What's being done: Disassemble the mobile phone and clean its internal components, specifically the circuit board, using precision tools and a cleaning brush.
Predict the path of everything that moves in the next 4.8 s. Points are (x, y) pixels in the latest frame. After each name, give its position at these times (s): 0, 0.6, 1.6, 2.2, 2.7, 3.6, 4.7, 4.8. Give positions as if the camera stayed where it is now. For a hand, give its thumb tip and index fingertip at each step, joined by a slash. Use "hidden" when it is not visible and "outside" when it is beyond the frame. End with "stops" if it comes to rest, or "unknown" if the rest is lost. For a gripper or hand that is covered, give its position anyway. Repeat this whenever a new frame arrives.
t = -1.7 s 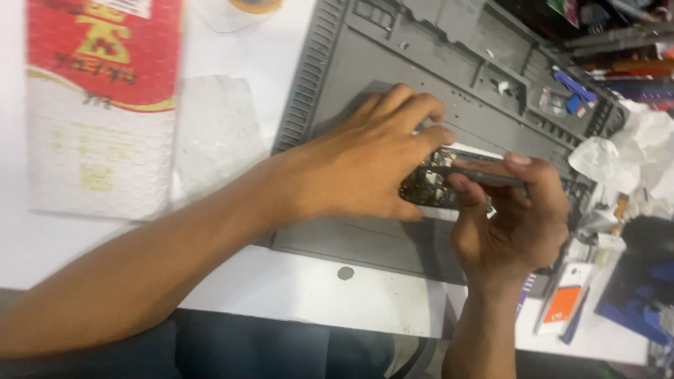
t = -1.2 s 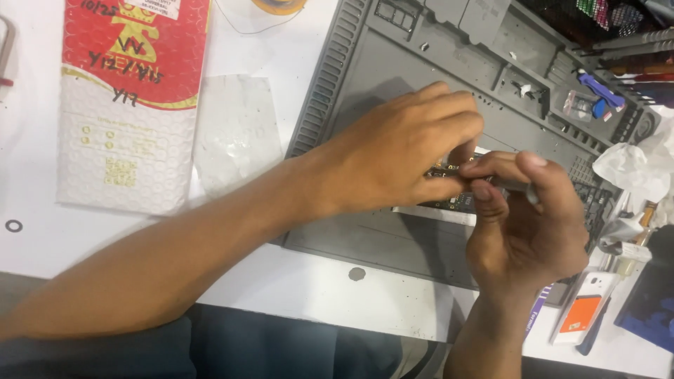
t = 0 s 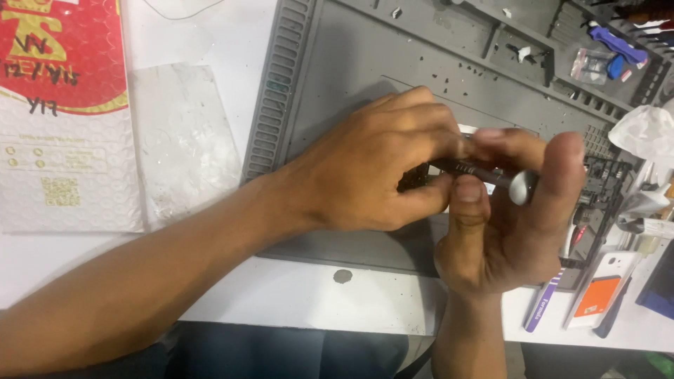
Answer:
dark precision screwdriver: (482, 174) (489, 171) (487, 168) (534, 164) (626, 151) (543, 194) hidden hidden
left hand: (459, 187)/(454, 169) (419, 136)/(456, 131) (391, 117)/(424, 118) (407, 142)/(420, 143) (415, 81)/(407, 82) (428, 212)/(441, 105) (422, 202)/(411, 151) (420, 203)/(414, 155)
right hand: (478, 177)/(573, 144) (486, 180)/(578, 143) (480, 174)/(592, 143) (531, 149)/outside (616, 137)/outside (548, 168)/(561, 143) (473, 157)/(465, 163) (471, 157)/(465, 162)

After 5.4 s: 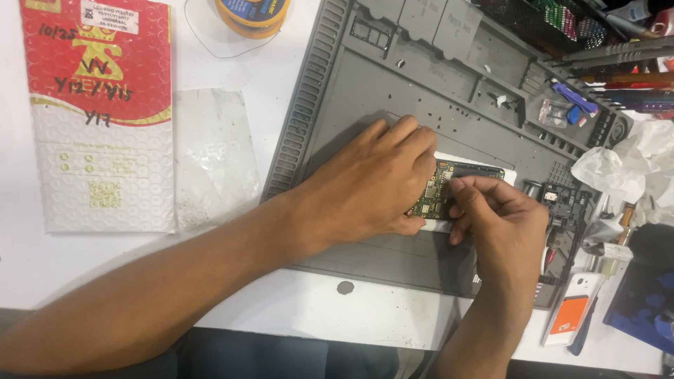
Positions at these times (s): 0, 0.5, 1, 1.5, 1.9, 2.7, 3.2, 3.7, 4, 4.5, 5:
opened black phone body: (453, 192) (448, 192) (443, 199) (448, 206) (447, 205) (446, 203) (448, 200) (438, 201) (445, 205) stops
metal tweezers: hidden hidden hidden hidden hidden hidden hidden hidden (493, 171) (494, 166) (463, 175)
left hand: (419, 214)/(406, 176) (415, 220)/(413, 169) (414, 215)/(408, 175) (407, 215)/(415, 174) (403, 220)/(421, 175) (409, 223)/(413, 181) (413, 224)/(419, 176) (428, 251)/(423, 168) (462, 192)/(463, 164) (446, 217)/(458, 142) (412, 229)/(412, 164)
right hand: (456, 183)/(454, 186) (457, 171)/(458, 170) (443, 175)/(448, 165) (459, 180)/(460, 163) (493, 157)/(492, 153) (597, 206)/(607, 207) outside (666, 121)/outside (526, 192)/(535, 177) (492, 177)/(498, 161) (474, 182)/(481, 169)

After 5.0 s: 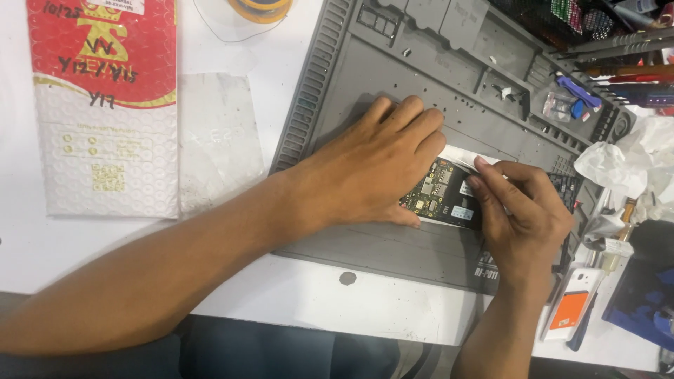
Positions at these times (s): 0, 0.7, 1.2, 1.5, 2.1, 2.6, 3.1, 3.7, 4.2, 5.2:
opened black phone body: (448, 194) (447, 193) (447, 194) (447, 194) (454, 183) (457, 181) (456, 180) (460, 174) stops
metal tweezers: (465, 168) (457, 166) (455, 164) (461, 165) (436, 205) (433, 207) (447, 214) (426, 218) (428, 220) (432, 230)
white foam pad: (449, 188) (449, 188) (449, 188) (449, 188) (454, 186) (457, 186) (456, 184) (458, 179) stops
left hand: (414, 222)/(416, 155) (416, 220)/(416, 156) (416, 219)/(415, 159) (416, 217)/(416, 156) (408, 216)/(420, 148) (412, 220)/(417, 149) (412, 218)/(418, 149) (419, 218)/(424, 157) (421, 221)/(423, 161) (428, 212)/(447, 185)
right hand: (476, 175)/(483, 162) (471, 172)/(473, 162) (470, 173)/(472, 164) (469, 172)/(470, 157) (440, 216)/(449, 204) (437, 217)/(443, 203) (451, 220)/(459, 209) (430, 233)/(433, 222) (431, 234)/(434, 225) (431, 237)/(438, 233)

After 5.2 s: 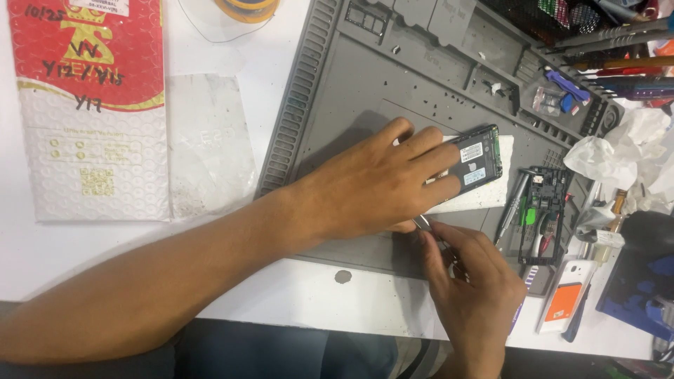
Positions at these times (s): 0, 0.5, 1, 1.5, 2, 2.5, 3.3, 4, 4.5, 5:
phone circuit board: (435, 178) (435, 180) (432, 178) (429, 172) (433, 168) (432, 167) (425, 168) (433, 172) (427, 164) (433, 164)
metal tweezers: (425, 225) (480, 218) (489, 215) hidden hidden hidden (471, 272) stops
left hand: (421, 207)/(439, 180) (420, 217)/(432, 186) (416, 206)/(421, 188) (419, 170)/(400, 184) (419, 173)/(399, 186) (409, 198)/(420, 148) (413, 207)/(403, 141) (408, 194)/(407, 181) (412, 194)/(387, 190) (412, 193)/(396, 167)
right hand: (425, 232)/(432, 228) (477, 224)/(493, 216) (487, 211)/(517, 198) (430, 201)/(450, 177) (439, 180)/(450, 176) (422, 177)/(449, 142) (421, 207)/(427, 161) (421, 197)/(430, 160) (422, 192)/(438, 180) (427, 186)/(464, 163)

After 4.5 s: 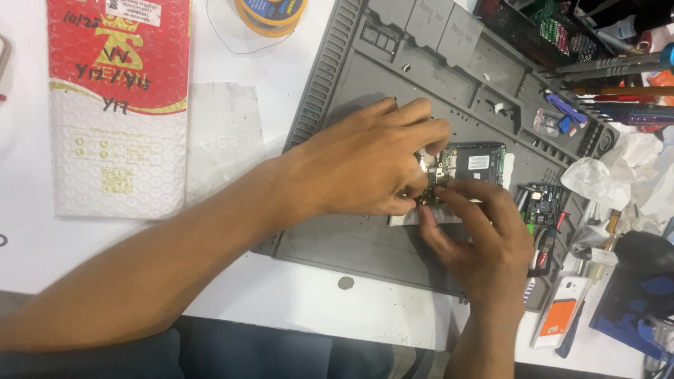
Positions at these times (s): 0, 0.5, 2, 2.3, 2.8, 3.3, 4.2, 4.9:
phone circuit board: (437, 177) (441, 176) (441, 176) (444, 176) (443, 176) (443, 177) (468, 177) (478, 178)
left hand: (417, 204)/(393, 200) (416, 203)/(402, 177) (424, 192)/(427, 161) (430, 194)/(427, 167) (421, 192)/(414, 168) (426, 207)/(429, 170) (449, 203)/(469, 138) (436, 221)/(446, 177)
right hand: (426, 203)/(443, 192) (431, 197)/(468, 177) (443, 207)/(460, 176) (453, 207)/(460, 180) (438, 207)/(460, 175) (434, 213)/(459, 169) (468, 195)/(485, 179) (483, 189)/(478, 175)

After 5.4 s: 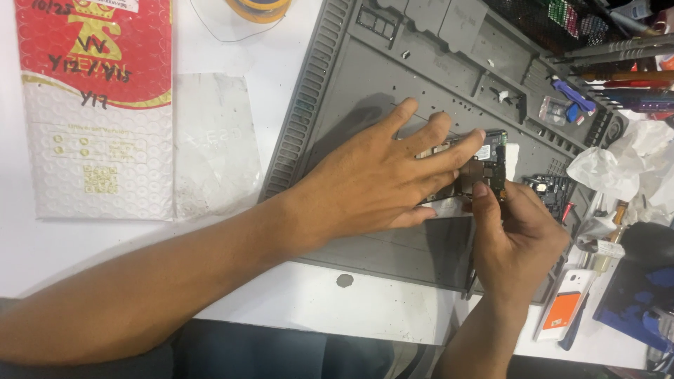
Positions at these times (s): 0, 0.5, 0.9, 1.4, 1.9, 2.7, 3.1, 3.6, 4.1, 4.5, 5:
phone circuit board: (481, 173) (482, 172) (484, 171) (482, 170) (481, 170) (482, 169) (484, 167) (489, 168) (502, 174) (478, 178) (465, 175)
left hand: (435, 215)/(458, 159) (442, 219)/(455, 157) (435, 221)/(442, 157) (418, 221)/(457, 160) (426, 217)/(476, 160) (445, 213)/(460, 138) (443, 199)/(451, 127) (443, 193)/(450, 134) (451, 226)/(501, 120) (454, 215)/(501, 126) (443, 173)/(482, 127)
right hand: (483, 186)/(472, 185) (482, 183)/(468, 188) (486, 182)/(469, 189) (483, 182)/(467, 189) (481, 180)/(469, 184) (486, 179)/(473, 210) (487, 179)/(474, 211) (491, 179)/(475, 192) (493, 186)/(480, 187) (500, 203)/(495, 180) (468, 189)/(498, 175)

